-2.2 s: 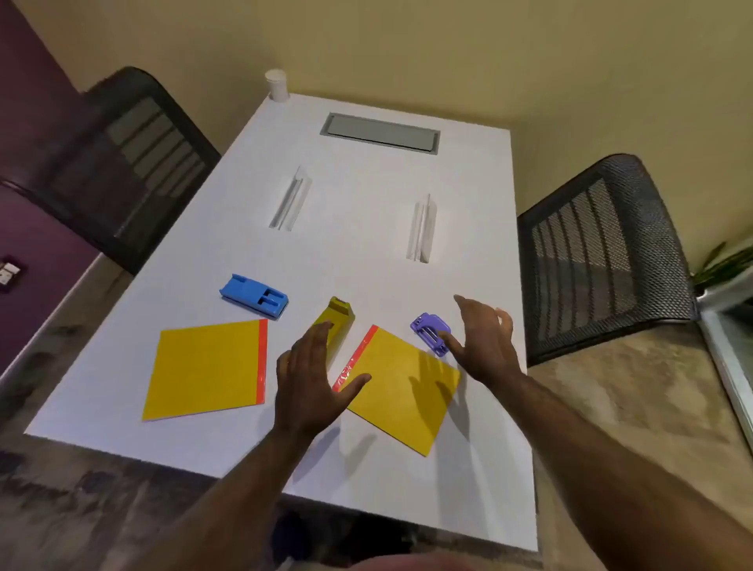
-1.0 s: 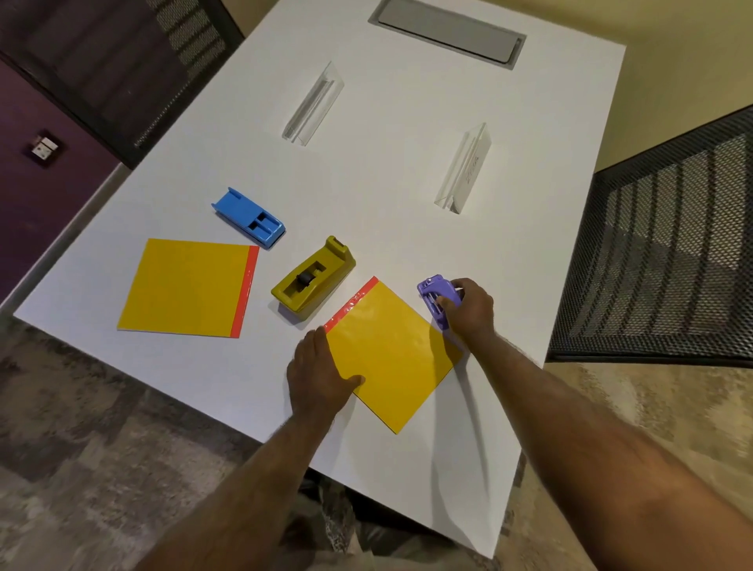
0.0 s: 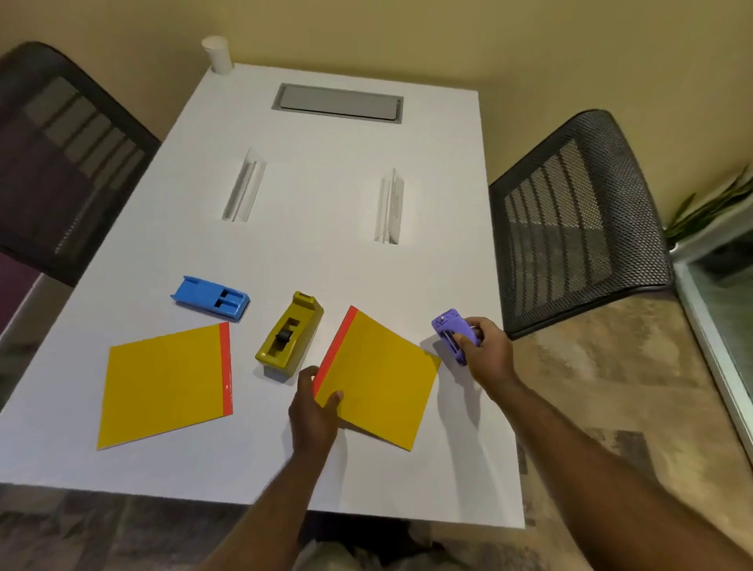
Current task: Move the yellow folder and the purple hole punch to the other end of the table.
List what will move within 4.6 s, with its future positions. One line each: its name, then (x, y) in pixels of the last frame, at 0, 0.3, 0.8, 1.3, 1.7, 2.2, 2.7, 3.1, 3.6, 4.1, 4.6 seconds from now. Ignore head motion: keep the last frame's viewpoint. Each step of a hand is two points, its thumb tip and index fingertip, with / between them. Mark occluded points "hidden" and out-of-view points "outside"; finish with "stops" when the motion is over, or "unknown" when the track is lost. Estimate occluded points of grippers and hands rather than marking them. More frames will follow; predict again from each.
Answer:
yellow folder with red edge: (378, 377) (377, 373) (467, 401) (662, 484) outside outside outside outside (682, 70) (615, 31) (562, 33)
purple hole punch: (455, 334) (485, 354) (633, 465) outside outside outside outside outside (715, 75) (616, 52) (532, 39)
left hand: (340, 391)/(321, 371) (334, 381)/(325, 358) (425, 389)/(425, 361) (646, 473)/(666, 453) outside outside outside outside (679, 72)/(677, 58) (610, 41)/(611, 27) (570, 52)/(571, 41)
right hand: (459, 336)/(459, 327) (490, 364)/(495, 361) (636, 474)/(643, 473) outside outside outside outside outside (722, 77)/(715, 64) (623, 50)/(612, 38) (544, 32)/(530, 24)

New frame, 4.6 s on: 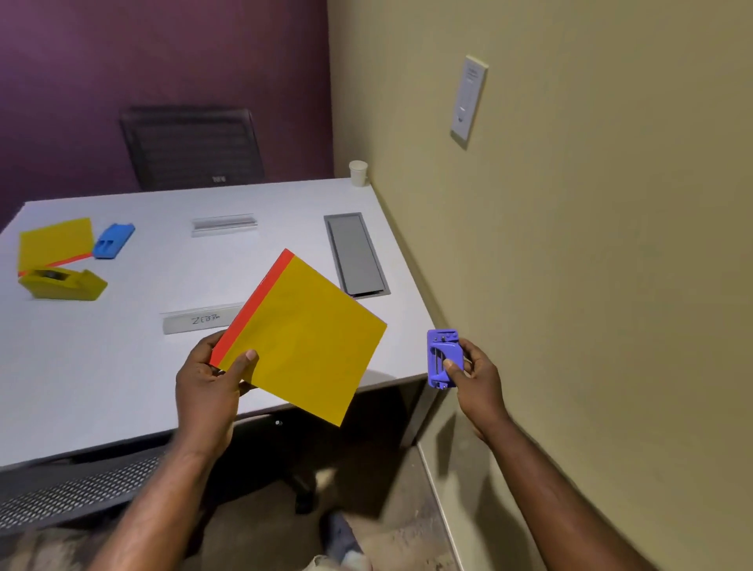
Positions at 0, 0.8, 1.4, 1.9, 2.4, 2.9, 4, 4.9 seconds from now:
yellow folder with red edge: (302, 336) (266, 243) (299, 237) (303, 242) (306, 244) (308, 244) (363, 238) (377, 256)
purple hole punch: (445, 358) (396, 294) (395, 302) (397, 301) stops
left hand: (249, 348)/(235, 331) (227, 293)/(214, 278) (259, 285)/(247, 271) (265, 287)/(252, 276) (267, 288)/(255, 276) (271, 287)/(260, 273) (342, 257)/(342, 253) (364, 274)/(358, 268)
right hand: (448, 364)/(454, 341) (408, 293)/(395, 293) (404, 296)/(396, 295) (401, 297)/(399, 296) (401, 295)/(396, 294) (401, 292)/(393, 290) (397, 257)/(395, 254) (397, 276)/(411, 265)

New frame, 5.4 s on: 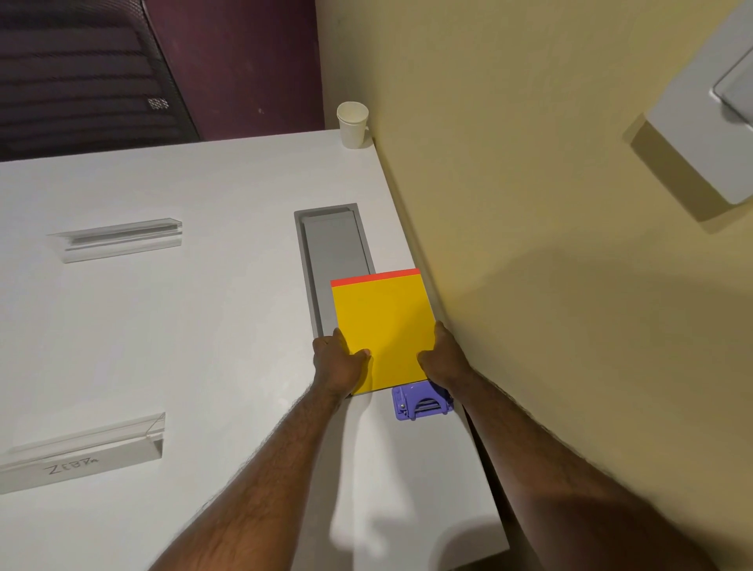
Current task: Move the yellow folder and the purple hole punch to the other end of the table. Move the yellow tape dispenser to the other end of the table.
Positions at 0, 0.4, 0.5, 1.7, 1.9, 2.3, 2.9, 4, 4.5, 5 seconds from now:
yellow folder with red edge: (385, 330) (383, 330) (384, 330) (370, 324) stops
right hand: (423, 355)/(438, 322) (418, 358)/(434, 322) (413, 356)/(435, 322) outside unknown

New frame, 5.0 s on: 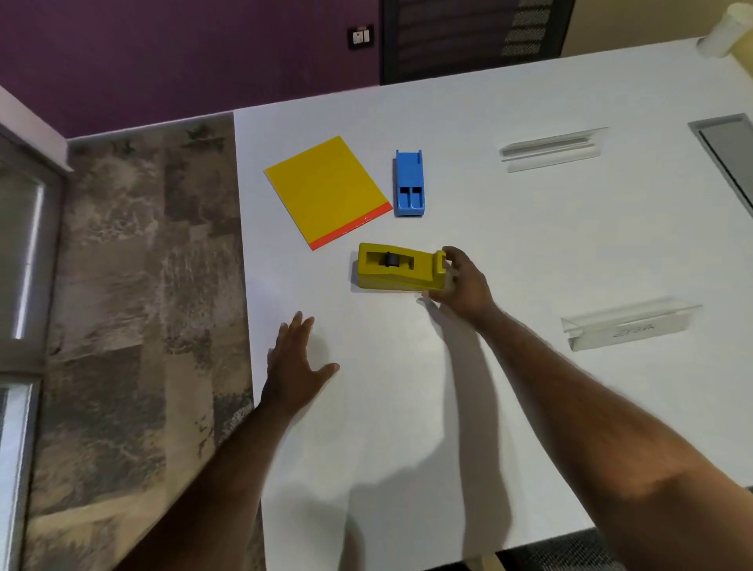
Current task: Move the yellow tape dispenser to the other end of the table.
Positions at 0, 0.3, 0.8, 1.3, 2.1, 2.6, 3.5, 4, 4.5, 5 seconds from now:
yellow tape dispenser: (401, 268) (401, 267) (401, 280) (381, 354) outside outside outside outside outside outside
left hand: (337, 362)/(308, 317) (340, 365)/(315, 319) (339, 365)/(314, 318) (349, 395)/(320, 318) outside unknown
right hand: (426, 294)/(442, 256) (423, 292)/(433, 257) (426, 304)/(432, 273) (419, 402)/(432, 357) outside unknown

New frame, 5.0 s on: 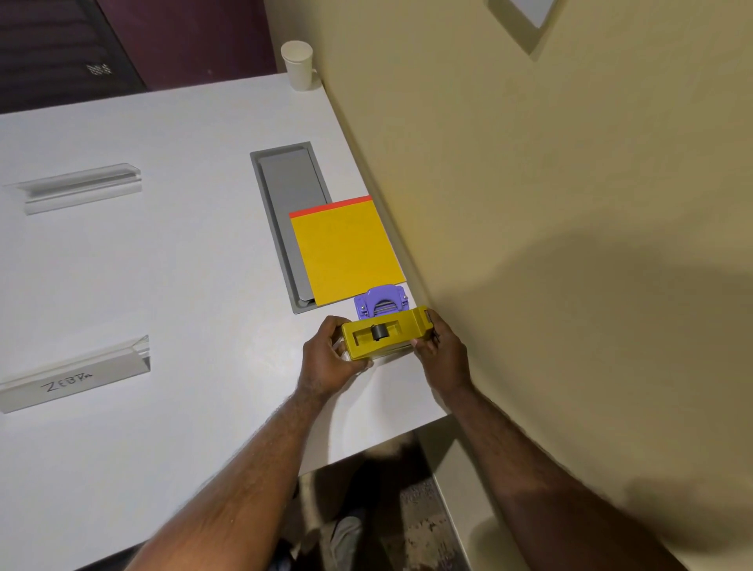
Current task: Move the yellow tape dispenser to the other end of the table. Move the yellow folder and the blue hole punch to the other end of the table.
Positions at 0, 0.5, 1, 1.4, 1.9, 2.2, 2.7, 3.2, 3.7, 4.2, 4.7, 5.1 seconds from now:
left hand: (373, 366)/(352, 330) (375, 364)/(353, 327) (342, 376)/(306, 317) outside unknown
right hand: (412, 344)/(425, 312) (411, 344)/(429, 311) (399, 347)/(419, 314) (220, 423)/(218, 381) unknown

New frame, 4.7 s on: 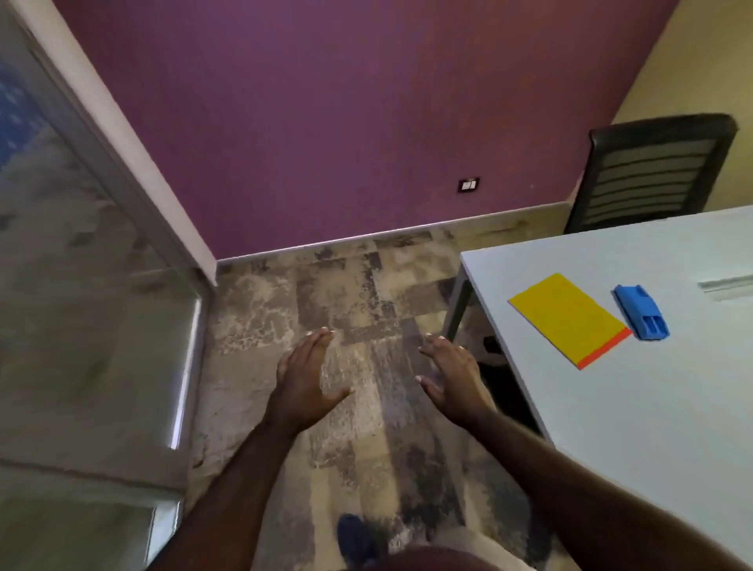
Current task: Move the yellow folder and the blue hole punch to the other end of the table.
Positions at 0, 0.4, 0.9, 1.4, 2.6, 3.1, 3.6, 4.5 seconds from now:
yellow folder with red edge: (569, 319) (569, 319) (569, 319) (569, 319) (569, 319) (560, 313) (577, 289) (534, 141)
blue hole punch: (641, 312) (641, 312) (641, 312) (641, 312) (639, 314) (643, 315) (623, 259) (505, 110)
left hand: (354, 384)/(332, 327) (407, 288)/(407, 240) (483, 226)/(494, 189) (528, 221)/(558, 200) (609, 296)/(645, 289) (629, 294)/(647, 289) (596, 240)/(617, 229) (485, 107)/(490, 92)
right hand: (421, 376)/(424, 347) (463, 306)/(477, 286) (524, 260)/(541, 250) (552, 268)/(575, 269) (561, 321)/(598, 360) (561, 326)/(593, 357) (592, 307)/(596, 312) (567, 120)/(575, 126)

